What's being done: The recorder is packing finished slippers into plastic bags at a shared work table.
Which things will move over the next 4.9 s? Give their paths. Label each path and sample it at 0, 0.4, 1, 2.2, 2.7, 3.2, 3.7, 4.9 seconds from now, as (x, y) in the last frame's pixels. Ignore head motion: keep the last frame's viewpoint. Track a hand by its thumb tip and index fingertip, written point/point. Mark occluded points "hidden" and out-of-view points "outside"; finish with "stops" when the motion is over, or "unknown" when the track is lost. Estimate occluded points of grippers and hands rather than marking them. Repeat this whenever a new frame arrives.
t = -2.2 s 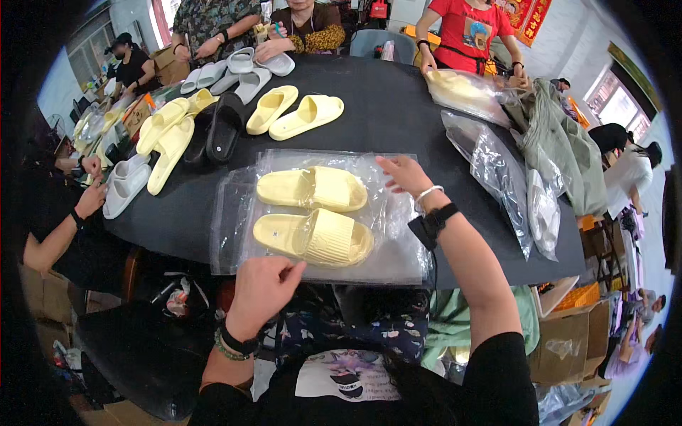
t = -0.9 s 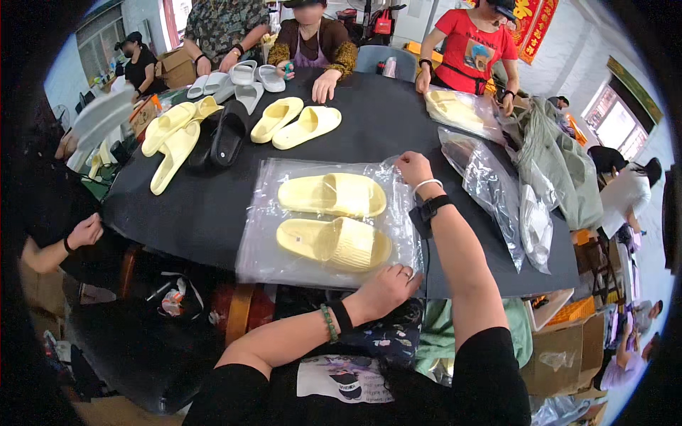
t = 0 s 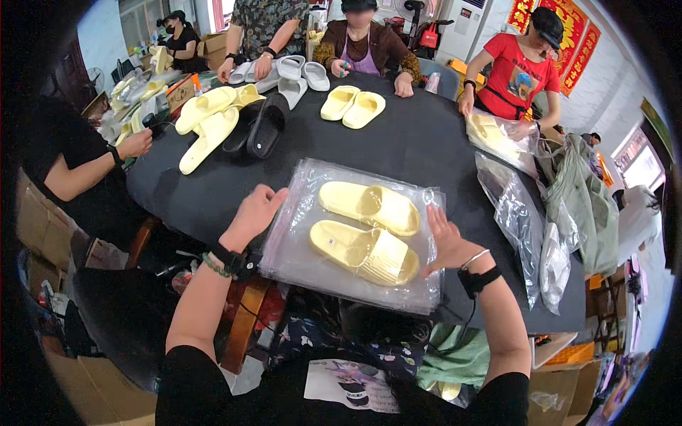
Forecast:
pair of yellow slippers: (367, 229) (367, 229) (367, 229) (324, 212) (221, 176) (365, 241) (350, 246) (215, 92)
left hand: (280, 192)/(267, 190) (299, 185)/(303, 178) (303, 228)/(323, 210) (309, 209)/(309, 204) (209, 172)/(203, 173) (355, 237)/(348, 228) (342, 244)/(330, 239) (223, 97)/(212, 96)
right hand: (422, 276)/(430, 207) (420, 289)/(425, 220) (422, 288)/(427, 222) (416, 293)/(422, 226) (415, 292)/(420, 226) (418, 290)/(423, 225) (407, 227)/(417, 191) (406, 307)/(416, 242)

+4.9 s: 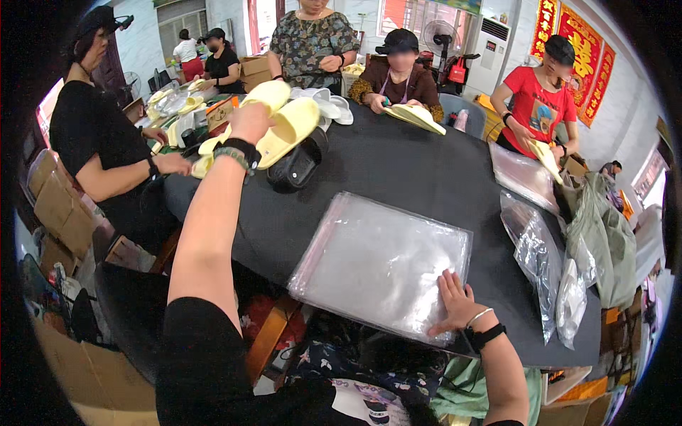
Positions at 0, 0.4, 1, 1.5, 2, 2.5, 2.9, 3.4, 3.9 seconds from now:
pair of yellow slippers: (272, 120) (333, 184) (333, 184) (333, 184) (333, 184) hidden hidden hidden hidden
pair of white slippers: (571, 301) (571, 301) (571, 301) (590, 276) (559, 186) (407, 254) (407, 254) (408, 244) (400, 255)
clear plastic bag: (573, 291) (573, 291) (573, 291) (592, 269) (558, 175) (403, 255) (404, 255) (409, 246) (395, 259)
left hand: (275, 124)/(265, 122) (409, 302)/(411, 273) (398, 306)/(403, 280) (406, 306)/(407, 280) (404, 292)/(407, 271) (312, 228)/(314, 220) (354, 204)/(346, 208) (361, 149)/(360, 155) (396, 259)/(406, 232)
right hand: (430, 338)/(445, 277) (430, 331)/(441, 274) (557, 285)/(593, 279) (585, 321)/(598, 305) (580, 266)/(598, 233) (451, 317)/(444, 275) (470, 301)/(493, 275) (471, 296)/(484, 271) (464, 288)/(468, 272)

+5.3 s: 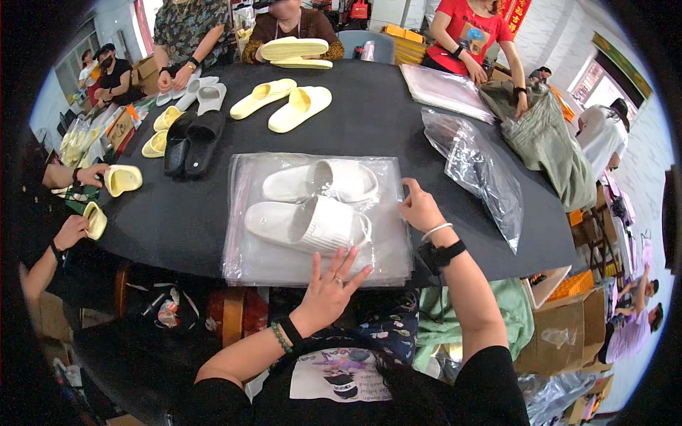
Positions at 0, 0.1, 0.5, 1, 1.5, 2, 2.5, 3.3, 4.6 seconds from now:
pair of white slippers: (315, 204) (313, 206) (312, 208) (312, 208) (312, 208) (312, 208) (312, 208) (225, 206) (228, 198)
left hand: (348, 289)/(368, 267) (347, 291)/(366, 267) (214, 190)/(208, 173) (252, 189)/(263, 180) (309, 238)/(344, 186) (268, 201)/(286, 197) (283, 207)/(298, 188) (221, 208)/(221, 203) (222, 185)/(219, 183)
right hand: (401, 207)/(405, 182) (400, 211)/(403, 186) (391, 260)/(385, 192) unknown

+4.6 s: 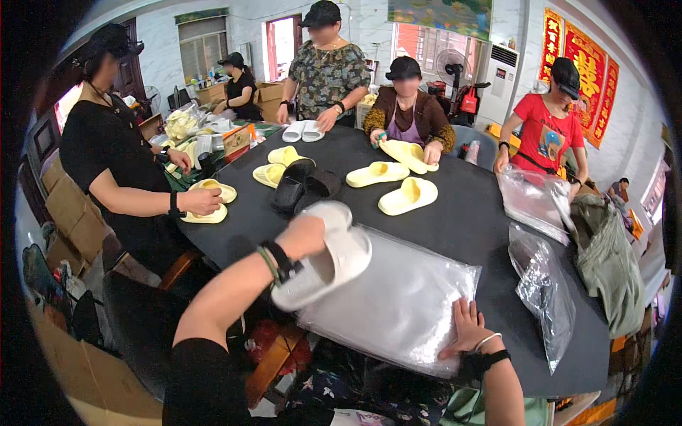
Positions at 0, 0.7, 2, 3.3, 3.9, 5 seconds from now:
pair of white slippers: (323, 253) (264, 172) stops
pair of black slippers: (543, 296) (543, 296) (576, 296) (399, 307) (404, 307) (412, 305)
clear plastic bag: (546, 302) (546, 302) (574, 297) (395, 295) (397, 297) (399, 299)
left hand: (320, 239)/(317, 235) (399, 325)/(401, 295) (391, 337)/(396, 311) (366, 300)/(378, 299) (345, 327)/(359, 350) (333, 214)/(348, 229)
right hand: (440, 362)/(459, 303) (445, 361)/(463, 302) (606, 299)/(613, 284) (478, 288)/(482, 287) (468, 275)/(471, 268) (462, 303)/(479, 269)

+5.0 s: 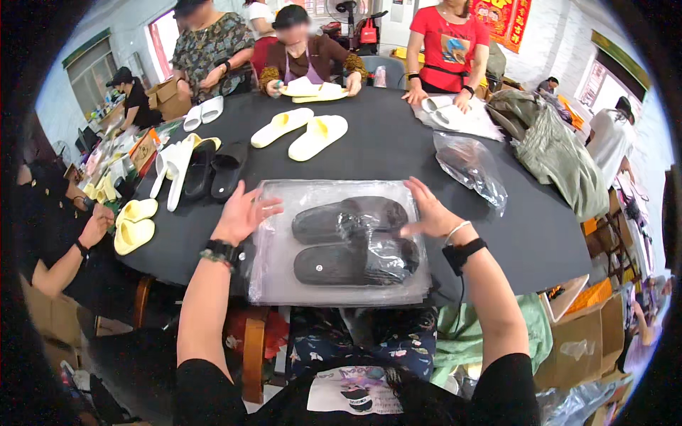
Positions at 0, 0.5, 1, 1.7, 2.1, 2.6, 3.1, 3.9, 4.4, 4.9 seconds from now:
pair of black slippers: (356, 242) (356, 242) (356, 242) (348, 245) (341, 245) (335, 243) (225, 236) (345, 242) (330, 240) (222, 164)
left hand: (246, 180)/(268, 189) (288, 242)/(303, 231) (321, 244)/(337, 217) (330, 245)/(325, 240) (333, 252)/(326, 236) (327, 247)/(319, 239) (213, 236)/(207, 230) (341, 238)/(331, 225) (330, 238)/(326, 222) (218, 164)/(208, 157)
right hand: (407, 223)/(414, 185) (417, 270)/(402, 206) (414, 272)/(400, 208) (410, 274)/(396, 212) unknown

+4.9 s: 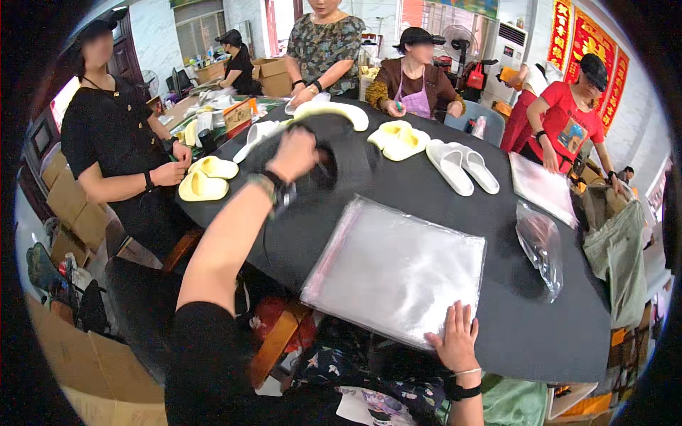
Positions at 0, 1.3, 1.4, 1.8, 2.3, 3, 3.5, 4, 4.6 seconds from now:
pair of black slippers: (325, 160) (290, 145) stops
black slippers in a clear bag: (539, 247) (539, 247) (539, 247) (544, 241) (559, 236) (445, 196) (395, 258) stops
right hand: (428, 335)/(456, 308) (528, 281)/(554, 246) (531, 275)/(551, 238) (543, 260)/(542, 252) (587, 247)/(583, 233) (520, 220)/(510, 202) (456, 298)/(473, 274) (458, 291)/(481, 264) (487, 236)/(509, 229)

